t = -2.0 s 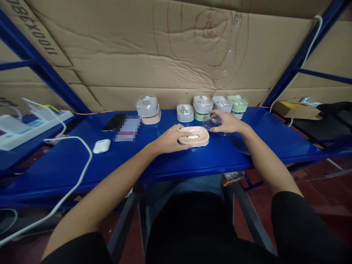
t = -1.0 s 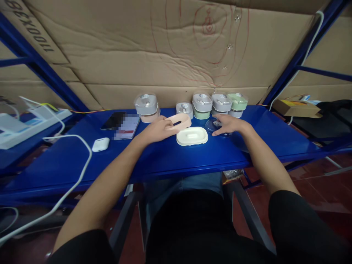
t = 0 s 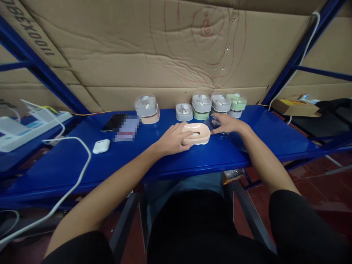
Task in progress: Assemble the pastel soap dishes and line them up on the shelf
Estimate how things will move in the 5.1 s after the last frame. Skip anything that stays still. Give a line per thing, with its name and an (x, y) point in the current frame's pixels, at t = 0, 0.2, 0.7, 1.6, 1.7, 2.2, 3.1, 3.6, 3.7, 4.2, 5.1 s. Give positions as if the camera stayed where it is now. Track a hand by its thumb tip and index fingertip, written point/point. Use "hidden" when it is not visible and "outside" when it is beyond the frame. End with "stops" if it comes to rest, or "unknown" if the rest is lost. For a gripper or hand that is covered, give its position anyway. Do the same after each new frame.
peach soap dish insert: (196, 133) (195, 134) (194, 135) (193, 135) (193, 135) (193, 136) (171, 101) (184, 102) stops
clear soap dish lid: (217, 124) (217, 124) (216, 124) (194, 131) (194, 131) (194, 132) (168, 97) (183, 99) stops
grey soap dish insert: (146, 106) (146, 106) (146, 106) (146, 106) (146, 106) (146, 106) (146, 106) (146, 106) (146, 106) (152, 104) (194, 137)
clear soap dish lid: (146, 100) (146, 100) (146, 100) (146, 100) (146, 100) (146, 100) (146, 100) (146, 100) (146, 100) (152, 100) (194, 134)
left hand: (190, 145)/(196, 134) (191, 145)/(193, 127) (191, 147)/(195, 132) (194, 147)/(189, 119) (194, 148)/(190, 119) (195, 148)/(190, 120) (175, 112)/(158, 97) (192, 103)/(177, 98) (193, 99)/(180, 97) (167, 107)/(148, 96) (193, 152)/(195, 125)
right hand: (210, 134)/(206, 117) (209, 134)/(206, 116) (209, 133)/(206, 115) (192, 145)/(183, 121) (192, 145)/(183, 121) (192, 144)/(184, 121) (213, 105)/(208, 103) (210, 105)/(206, 108) (210, 105)/(205, 108) (209, 106)/(205, 109) (195, 152)/(185, 122)

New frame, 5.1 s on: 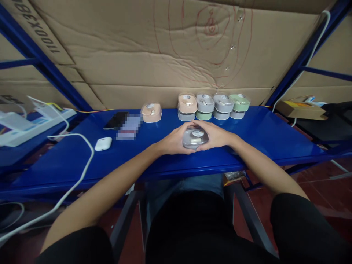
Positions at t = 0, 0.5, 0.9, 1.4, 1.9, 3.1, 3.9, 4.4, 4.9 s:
grey soap dish insert: (195, 138) (193, 138) (188, 126) (174, 127) (194, 139) (193, 136) (172, 133) (168, 119) (168, 112)
clear soap dish lid: (195, 134) (217, 118) (215, 126) (215, 125) (215, 125) (193, 132) (172, 128) (168, 114) (168, 108)
left hand: (193, 153)/(197, 125) (189, 150)/(195, 139) (186, 133)/(185, 132) (173, 137)/(170, 133) (190, 151)/(191, 142) (192, 150)/(188, 121) (167, 146)/(164, 131) (180, 127)/(166, 125) (169, 114)/(161, 109)
right hand: (196, 152)/(186, 122) (210, 127)/(213, 122) (214, 136)/(212, 121) (213, 136)/(212, 120) (213, 134)/(213, 122) (193, 146)/(184, 125) (195, 140)/(190, 122) (197, 132)/(194, 125) (197, 131)/(196, 126)

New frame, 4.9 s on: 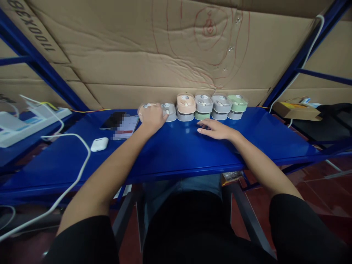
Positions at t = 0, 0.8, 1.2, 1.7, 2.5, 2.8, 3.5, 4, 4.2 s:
peach soap dish insert: (148, 112) (173, 128) (189, 139) (191, 135) (172, 126) (187, 125) (193, 136) stops
clear soap dish lid: (148, 107) (175, 124) (191, 134) (205, 118) (211, 125) (213, 122) (207, 116) (193, 132) (193, 133)
right hand: (196, 131)/(195, 126) (196, 132)/(194, 125) (190, 154)/(182, 124) (200, 127)/(201, 115) (207, 135)/(206, 119) (207, 132)/(208, 116) (203, 129)/(204, 107) (192, 146)/(184, 125) (192, 145)/(183, 127)

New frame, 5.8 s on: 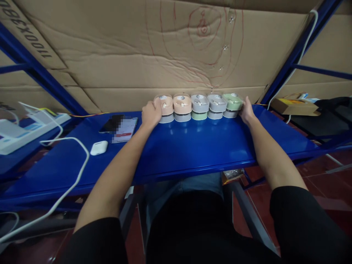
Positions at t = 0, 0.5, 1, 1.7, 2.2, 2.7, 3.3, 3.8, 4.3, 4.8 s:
peach soap dish insert: (182, 105) (166, 106) (162, 106) stops
clear soap dish lid: (182, 100) (166, 101) (161, 101) stops
grey soap dish insert: (166, 118) (149, 119) (144, 120) stops
peach soap dish insert: (164, 106) (147, 107) (143, 107) stops
clear soap dish lid: (163, 100) (147, 101) (143, 101) stops
green soap dish insert: (233, 103) (219, 103) (215, 103) (218, 90) (188, 131) (192, 136) (190, 129) (167, 127) (166, 129) (195, 133)
clear soap dish lid: (233, 98) (219, 98) (215, 98) (220, 85) (190, 127) (212, 118) (213, 125) (212, 126) (211, 126) (216, 125)
grey soap dish insert: (231, 114) (218, 115) (214, 111) stops
grey lidded soap dish: (183, 117) (167, 118) (163, 118) stops
grey lidded soap dish: (200, 103) (185, 104) (180, 104) stops
green lidded soap dish: (200, 116) (185, 117) (181, 117) stops
grey lidded soap dish: (217, 103) (203, 103) (198, 103) stops
grey lidded soap dish: (216, 115) (202, 115) (198, 116) stops
left hand: (162, 98)/(159, 106) (148, 96)/(142, 102) (144, 95)/(137, 101) (179, 111)/(168, 96) (190, 141)/(183, 118) (191, 149)/(193, 132) (189, 135)/(190, 133) (168, 134)/(161, 131) (168, 139)/(163, 129) (196, 144)/(194, 132)
right hand: (244, 91)/(230, 98) (229, 95)/(215, 100) (206, 114)/(217, 95) (217, 100)/(222, 87) (192, 146)/(185, 121) (205, 127)/(204, 119) (211, 138)/(209, 123) stops

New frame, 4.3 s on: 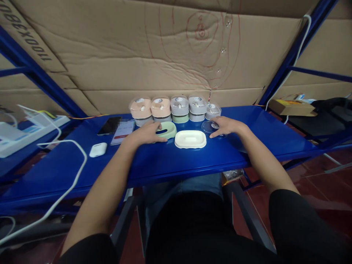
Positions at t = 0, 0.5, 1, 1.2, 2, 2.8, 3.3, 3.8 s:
green soap dish insert: (165, 131) (194, 134) (196, 138) (196, 138) (195, 136) (245, 118) (226, 111) (228, 111)
clear soap dish lid: (211, 128) (215, 127) (210, 120) (199, 127) (195, 133) (246, 114) (227, 106) (228, 107)
cream soap dish base: (191, 139) (191, 139) (196, 148) hidden hidden hidden hidden hidden
left hand: (167, 140)/(162, 131) (195, 145)/(193, 133) (194, 150)/(197, 131) (195, 149)/(187, 117) (194, 149)/(188, 122) (192, 144)/(189, 126) stops
right hand: (210, 138)/(208, 125) (209, 137)/(208, 126) (205, 131)/(204, 116) (198, 140)/(191, 120) (194, 145)/(187, 126) (241, 114)/(249, 110) (232, 102)/(237, 103) (208, 119)/(208, 108)

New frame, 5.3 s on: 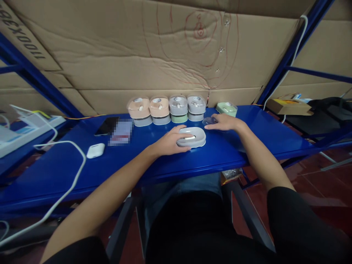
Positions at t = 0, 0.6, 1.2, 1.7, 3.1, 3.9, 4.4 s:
grey soap dish insert: (191, 137) (190, 131) (171, 126) (192, 136) (190, 138) (190, 137) (216, 132)
clear soap dish lid: (211, 121) (212, 124) (212, 125) (212, 125) (196, 128) (190, 133) (215, 128)
left hand: (190, 149)/(193, 137) (190, 140)/(189, 133) (171, 135)/(166, 132) (191, 148)/(188, 139) (191, 148)/(187, 123) (192, 151)/(185, 118) (190, 142)/(185, 120)
right hand: (202, 127)/(209, 123) (204, 132)/(211, 124) (207, 136)/(210, 123) (207, 136)/(210, 123) (196, 139)/(190, 122) (185, 146)/(181, 127) (206, 130)/(214, 121)

